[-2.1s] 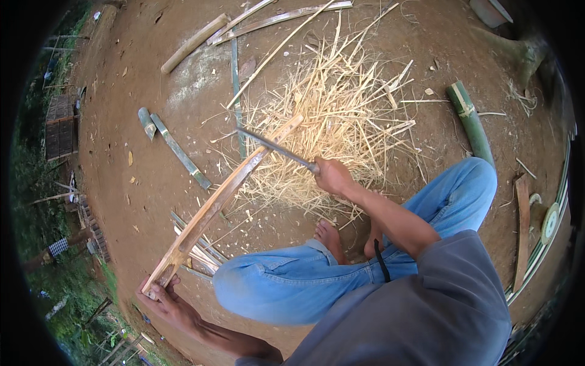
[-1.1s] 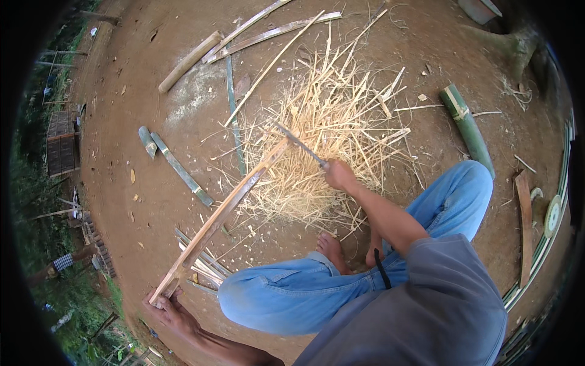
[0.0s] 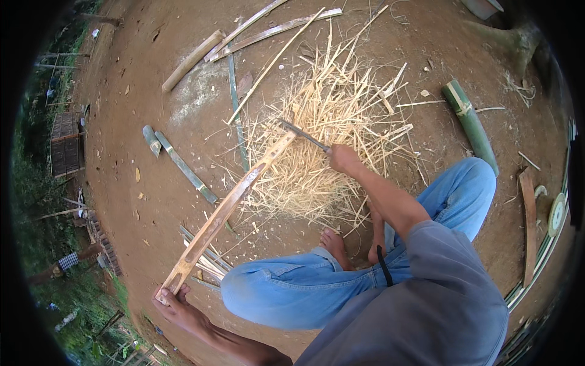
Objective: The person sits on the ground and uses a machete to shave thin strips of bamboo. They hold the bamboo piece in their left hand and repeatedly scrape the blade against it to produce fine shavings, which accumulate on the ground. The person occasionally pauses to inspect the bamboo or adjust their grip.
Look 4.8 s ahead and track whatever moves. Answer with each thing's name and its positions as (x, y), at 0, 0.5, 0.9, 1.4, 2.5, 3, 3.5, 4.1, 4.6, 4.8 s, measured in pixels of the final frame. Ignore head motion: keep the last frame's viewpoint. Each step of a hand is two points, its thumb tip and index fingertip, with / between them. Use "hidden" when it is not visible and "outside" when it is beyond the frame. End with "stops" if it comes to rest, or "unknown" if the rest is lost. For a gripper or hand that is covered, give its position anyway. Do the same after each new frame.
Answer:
machete with reddish handle: (314, 140) (266, 173) (303, 138) (248, 182) (288, 176) (243, 228) (241, 208) (257, 300) (218, 307) (205, 282)
split bamboo strip: (227, 207) (207, 201) (206, 186) (189, 200) (172, 245) (176, 276) (143, 278) outside outside (119, 351)
left hand: (157, 291)/(160, 286) (134, 284)/(136, 277) (129, 259)/(134, 255) (120, 257)/(122, 252) (117, 297)/(120, 294) (139, 326)/(140, 323) (111, 328)/(112, 324) unknown
right hand: (324, 159)/(329, 160) (303, 176)/(307, 176) (315, 156)/(320, 158) (278, 195)/(280, 192) (303, 192)/(310, 194) (264, 250)/(266, 245) (267, 217)/(274, 215) (278, 321)/(292, 323) (246, 330)/(251, 322) (239, 300)/(245, 291)

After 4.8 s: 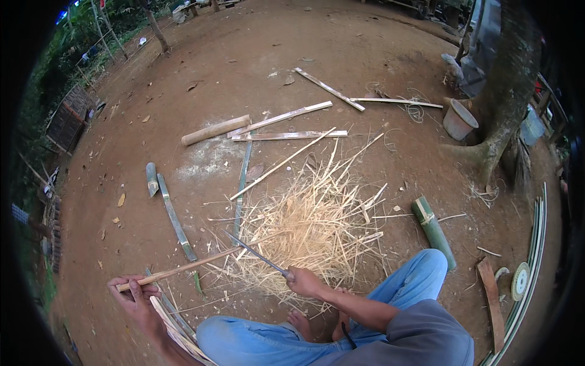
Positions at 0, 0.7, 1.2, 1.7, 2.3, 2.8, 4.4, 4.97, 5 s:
machete with reddish handle: (268, 262) (294, 260) (265, 308) (242, 321) (275, 287) (256, 307) (303, 228) (292, 240) (296, 239)
split bamboo strip: (199, 263) (203, 275) (212, 343) (199, 334) (230, 316) (247, 297) (265, 237) (260, 235) (260, 234)
left hand: (131, 278)/(129, 279) (136, 291)/(129, 291) (160, 362)/(147, 362) (161, 351)/(149, 350) (202, 345)/(189, 345) (213, 328)/(201, 327) (222, 260)/(212, 258) (208, 252)/(206, 254) (208, 252)/(206, 254)
right hand: (293, 275)/(295, 273) (304, 277)/(307, 278) (295, 328)/(295, 323) (272, 344)/(272, 337) (289, 310)/(291, 309) (288, 312)/(287, 308) (315, 240)/(316, 241) (313, 247)/(314, 248) (315, 246)/(316, 247)

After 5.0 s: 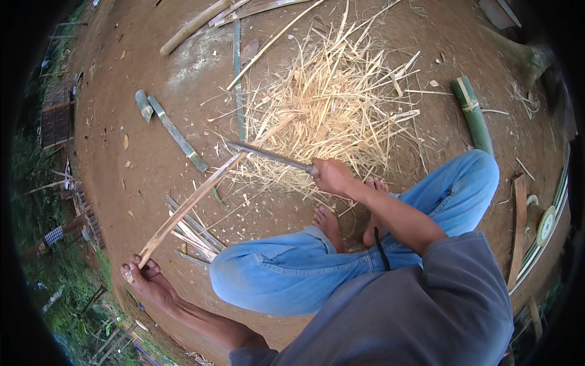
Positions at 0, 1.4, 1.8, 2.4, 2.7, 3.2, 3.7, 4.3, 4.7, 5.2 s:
machete with reddish handle: (284, 160) (290, 153) (299, 145) (271, 198) (278, 178) (285, 222) (245, 258) (218, 324) hidden outside
split bamboo strip: (210, 182) (200, 200) (190, 211) (217, 211) (201, 210) (145, 287) (152, 302) outside outside outside
left hand: (131, 263)/(131, 266) (130, 268)/(137, 265) (119, 279)/(126, 280) (135, 267)/(141, 272) (125, 260)/(132, 265) (76, 289)/(79, 285) (91, 305)/(88, 300) unknown
right hand: (318, 169)/(321, 168) (310, 171)/(313, 168) (321, 166)/(325, 164) (307, 208)/(310, 206) (309, 186)/(314, 188) (293, 231)/(301, 233) (256, 270)/(260, 270) (240, 341)/(258, 341) outside outside

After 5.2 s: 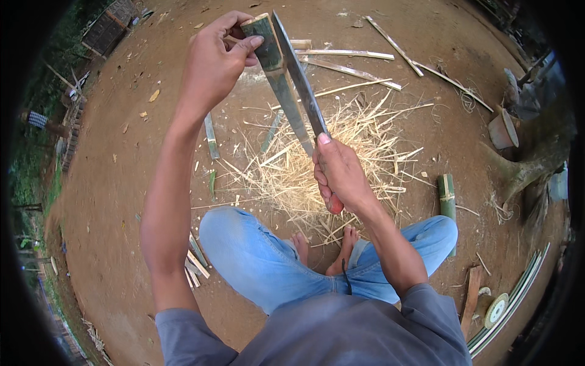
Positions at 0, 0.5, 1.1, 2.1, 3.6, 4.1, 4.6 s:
machete with reddish handle: (307, 99) (342, 111) (358, 135) (382, 150) (353, 134) (346, 129) (355, 131)
split bamboo strip: (284, 93) (335, 81) (348, 87) (339, 106) (329, 112) (301, 104) (319, 103)
left hand: (259, 38)/(258, 28) (305, 37)/(303, 28) (321, 52)/(313, 44) (300, 55)/(286, 45) (305, 100)/(299, 93) (265, 87)/(259, 82) (281, 85)/(268, 78)
right hand: (322, 135)/(321, 163) (351, 139)/(349, 159) (365, 149)/(364, 162) (386, 166)/(384, 183) (363, 147)/(364, 155) (350, 137)/(353, 149) (354, 143)/(357, 154)

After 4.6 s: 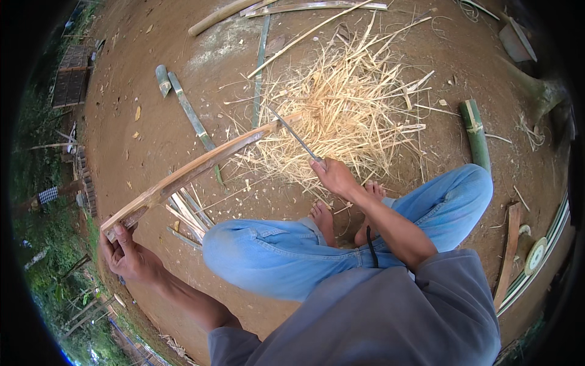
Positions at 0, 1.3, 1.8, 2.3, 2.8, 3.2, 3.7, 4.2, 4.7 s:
machete with reddish handle: (302, 143) (238, 300) (335, 249) (341, 160) (341, 160) (341, 160) (341, 160) (267, 244) (303, 306)
split bamboo strip: (199, 165) (212, 233) stops
split green bamboo strip: (190, 113) (190, 113) (190, 113) (190, 113) (190, 113) (190, 113) (128, 150) (69, 270) hidden
left hand: (113, 232)/(104, 222) (215, 322)/(215, 318) (204, 365)/(208, 352) outside/(250, 357) (95, 160)/(100, 152) (173, 154)/(173, 157) (136, 171)/(134, 170) (47, 274)/(45, 271) unknown
right hand: (302, 168)/(316, 175) (246, 308)/(257, 314) (351, 242)/(359, 228) (427, 115)/(423, 110) (282, 111)/(293, 108) (243, 149)/(251, 147) (219, 168)/(225, 164) (290, 267)/(294, 250) (322, 325)/(341, 307)

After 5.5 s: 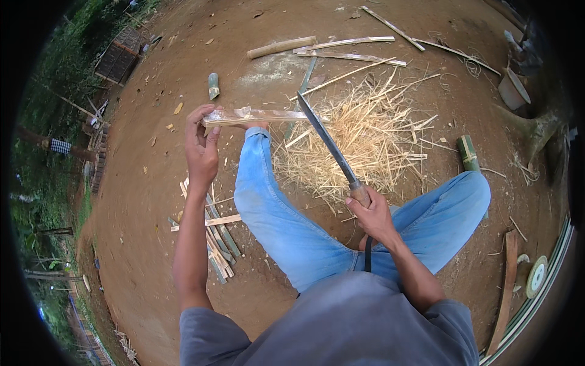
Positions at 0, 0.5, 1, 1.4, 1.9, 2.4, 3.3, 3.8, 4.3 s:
machete with reddish handle: (339, 158) (315, 101) (344, 84) (352, 96) (344, 83) (352, 74) (306, 70) (335, 67) (325, 76)
split green bamboo strip: (265, 115) (269, 74) (283, 66) (291, 73) (286, 62) (290, 61) (283, 87) (290, 82) (282, 81)
left hand: (215, 123)/(209, 110) (210, 41)/(208, 34) (242, 18)/(239, 12) (254, 28)/(254, 21) (254, 22)/(253, 17) (259, 6)/(257, 2) (287, 49)/(282, 43) (299, 38)/(294, 35) (281, 40)/(277, 40)
right hand: (350, 200)/(357, 198) (318, 144)/(322, 145) (345, 131)/(348, 132) (353, 138)/(355, 139) (348, 122)/(349, 123) (358, 115)/(360, 118) (338, 106)/(341, 101) (345, 83)/(345, 83) (341, 88)/(341, 89)

